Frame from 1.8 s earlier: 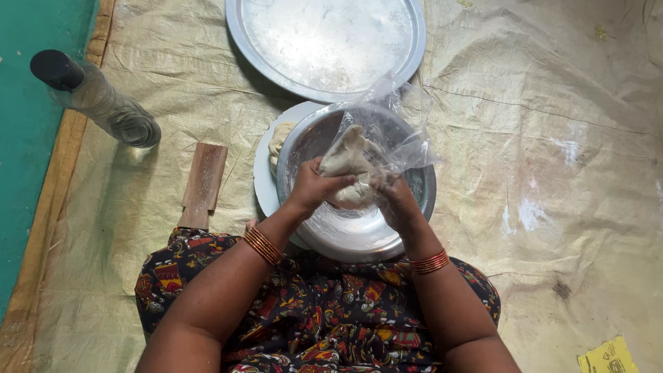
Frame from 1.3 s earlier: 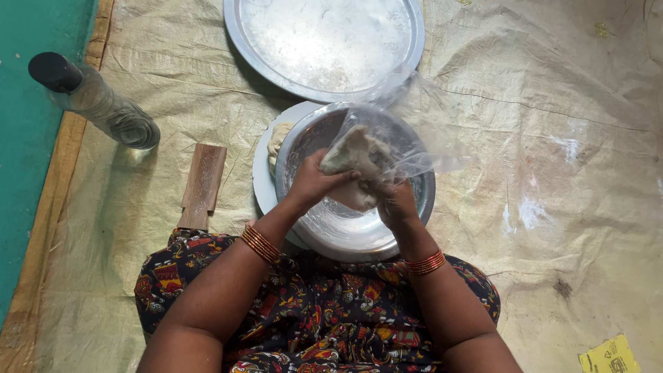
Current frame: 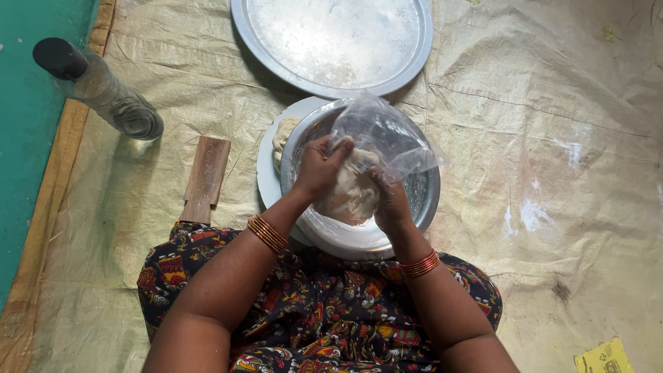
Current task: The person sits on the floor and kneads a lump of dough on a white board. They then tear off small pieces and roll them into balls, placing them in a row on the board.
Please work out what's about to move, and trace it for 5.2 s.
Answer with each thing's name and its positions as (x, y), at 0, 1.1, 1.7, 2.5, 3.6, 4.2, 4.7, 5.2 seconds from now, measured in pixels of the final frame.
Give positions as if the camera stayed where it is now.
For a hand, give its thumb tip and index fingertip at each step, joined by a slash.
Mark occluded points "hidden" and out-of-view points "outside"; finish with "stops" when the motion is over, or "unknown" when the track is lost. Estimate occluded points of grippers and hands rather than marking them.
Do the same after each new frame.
steel mixing bowl: (360, 179) (360, 179) (360, 179) (366, 180) (488, 171) stops
dough in clear plastic bag: (354, 181) (363, 163) (358, 176) (364, 180) (478, 180) stops
lump of dough: (282, 141) (282, 141) (282, 141) (282, 141) (282, 141) (282, 141) (289, 158) (329, 172)
left hand: (350, 144)/(351, 157) (357, 170)/(354, 168) (331, 177)/(330, 152) (340, 189)/(330, 166) (349, 277)/(345, 276) (326, 255)/(322, 253) (340, 262)/(338, 246) (350, 262)/(348, 257)
right hand: (373, 169)/(365, 160) (381, 170)/(379, 157) (374, 215)/(351, 198) (423, 178)/(427, 170) (544, 197)/(569, 201) (321, 161)/(326, 141) (287, 162)/(285, 142) (312, 187)/(327, 149)

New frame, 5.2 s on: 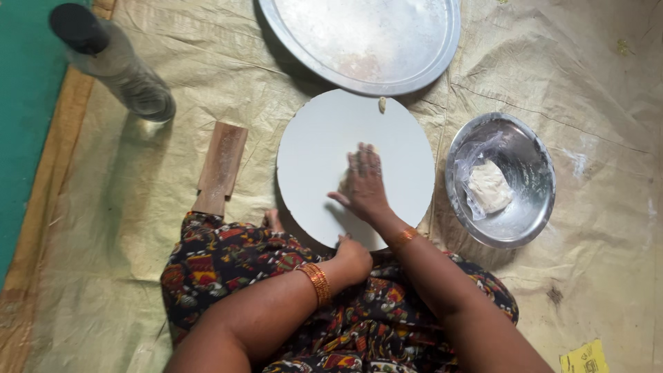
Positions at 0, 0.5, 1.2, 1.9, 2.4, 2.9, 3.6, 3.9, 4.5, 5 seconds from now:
lump of dough: (353, 180) (348, 153) (349, 189) (354, 185) (365, 174) (376, 193) (358, 167) (361, 187) (364, 197) (362, 198)
left hand: (364, 270)/(361, 263) (358, 277)/(359, 267) (358, 284)/(360, 276) (353, 281)/(352, 270) (359, 286)/(361, 270) (364, 281)/(365, 269) (358, 276)/(356, 264) (362, 261)/(359, 259) (346, 276)/(341, 265) (350, 275)/(348, 268)
right hand: (332, 193)/(351, 155) (331, 133)/(346, 137) (349, 173)/(339, 175) (375, 173)/(381, 149) (333, 168)/(347, 158) (372, 175)/(379, 165) (326, 179)/(338, 156) (344, 214)/(355, 194) (355, 205)/(357, 201) (373, 191)/(376, 182)

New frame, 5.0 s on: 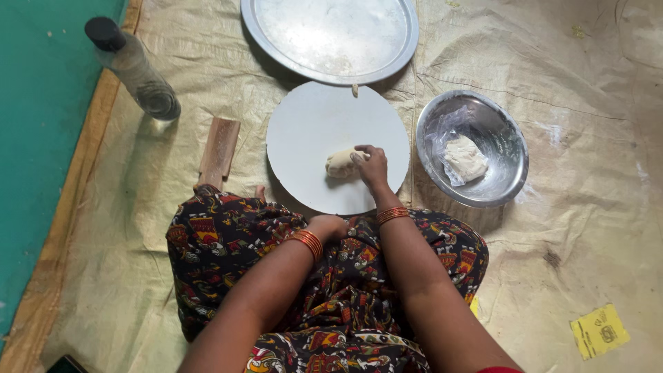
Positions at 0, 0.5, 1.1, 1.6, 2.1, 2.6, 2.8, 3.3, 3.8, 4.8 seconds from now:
lump of dough: (345, 164) (339, 159) (338, 134) (335, 131) (347, 158) (330, 144) (336, 136) (344, 162) (341, 135) (294, 170)
left hand: (342, 234)/(342, 232) (347, 231)/(343, 233) (349, 220)/(346, 217) (348, 228)/(347, 226) (350, 228)/(347, 222) (351, 231)/(346, 221) (352, 227)/(350, 215) (350, 228)/(347, 222) (345, 233)/(345, 224) (351, 245)/(352, 245)
right hand: (352, 154)/(355, 149) (328, 178)/(345, 145) (342, 139)/(350, 116) (316, 114)/(328, 123) (349, 159)/(350, 162) (310, 144)/(322, 138) (319, 111)/(329, 119) (335, 180)/(342, 160) (330, 115)/(339, 124) (308, 182)/(296, 175)

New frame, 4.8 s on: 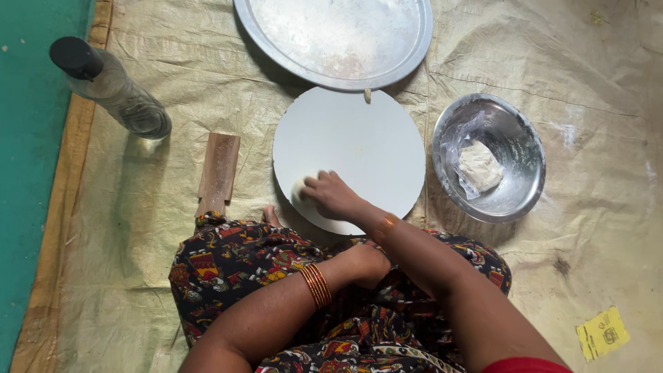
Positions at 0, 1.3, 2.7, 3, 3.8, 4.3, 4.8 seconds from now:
lump of dough: (306, 191) (355, 160) (362, 177) (358, 180) (378, 199) (368, 174) (354, 173)
left hand: (374, 276)/(374, 273) (365, 244)/(358, 230) (354, 191)/(347, 169) (369, 198)/(355, 157) (394, 207)/(383, 186) (381, 181)/(369, 153) (374, 182)/(355, 163)
right hand: (322, 204)/(309, 197) (383, 154)/(384, 143) (372, 180)/(372, 165) (364, 175)/(359, 165) (412, 159)/(388, 151) (388, 152)/(378, 147) (365, 164)/(363, 158)

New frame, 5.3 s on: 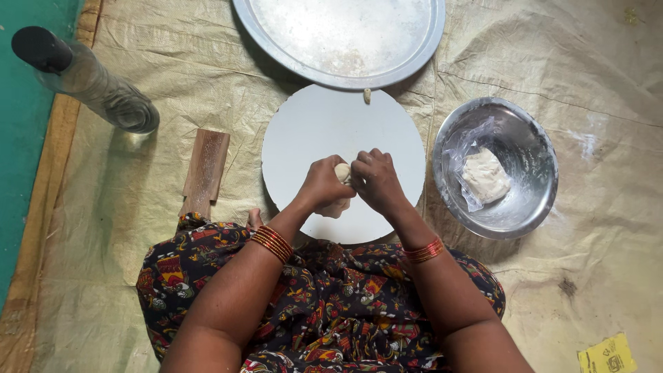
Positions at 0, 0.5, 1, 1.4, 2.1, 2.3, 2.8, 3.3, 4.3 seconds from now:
lump of dough: (339, 184) (341, 174) (359, 189) (332, 160) (351, 187) (353, 195) (351, 200) (354, 192) (341, 182)
left hand: (352, 193)/(345, 173) (352, 180)/(349, 158) (363, 193)/(366, 174) (340, 156)/(335, 140) (355, 188)/(363, 181) (357, 193)/(367, 183) (362, 192)/(367, 187) (352, 191)/(360, 165) (338, 186)/(341, 177)
right hand: (350, 177)/(357, 177) (391, 158)/(361, 145) (357, 163)/(370, 128) (385, 155)/(363, 124) (391, 152)/(389, 127) (392, 140)/(404, 111) (402, 148)/(384, 115) (383, 145)/(374, 138) (398, 145)/(396, 143)

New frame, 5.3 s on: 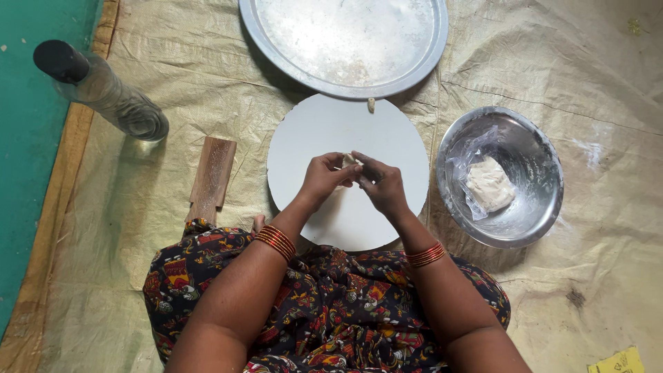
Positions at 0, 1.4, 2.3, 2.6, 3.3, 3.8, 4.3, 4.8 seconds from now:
left hand: (357, 167)/(354, 161) (357, 167)/(355, 139) (349, 166)/(353, 159) (347, 163)/(360, 157) (351, 167)/(353, 167) stops
right hand: (353, 173)/(353, 148) (359, 168)/(362, 151) (348, 180)/(352, 151) (363, 167)/(359, 159) (353, 172)/(351, 162) (351, 182)/(354, 161) (355, 174)/(357, 167) (355, 172)/(357, 168)

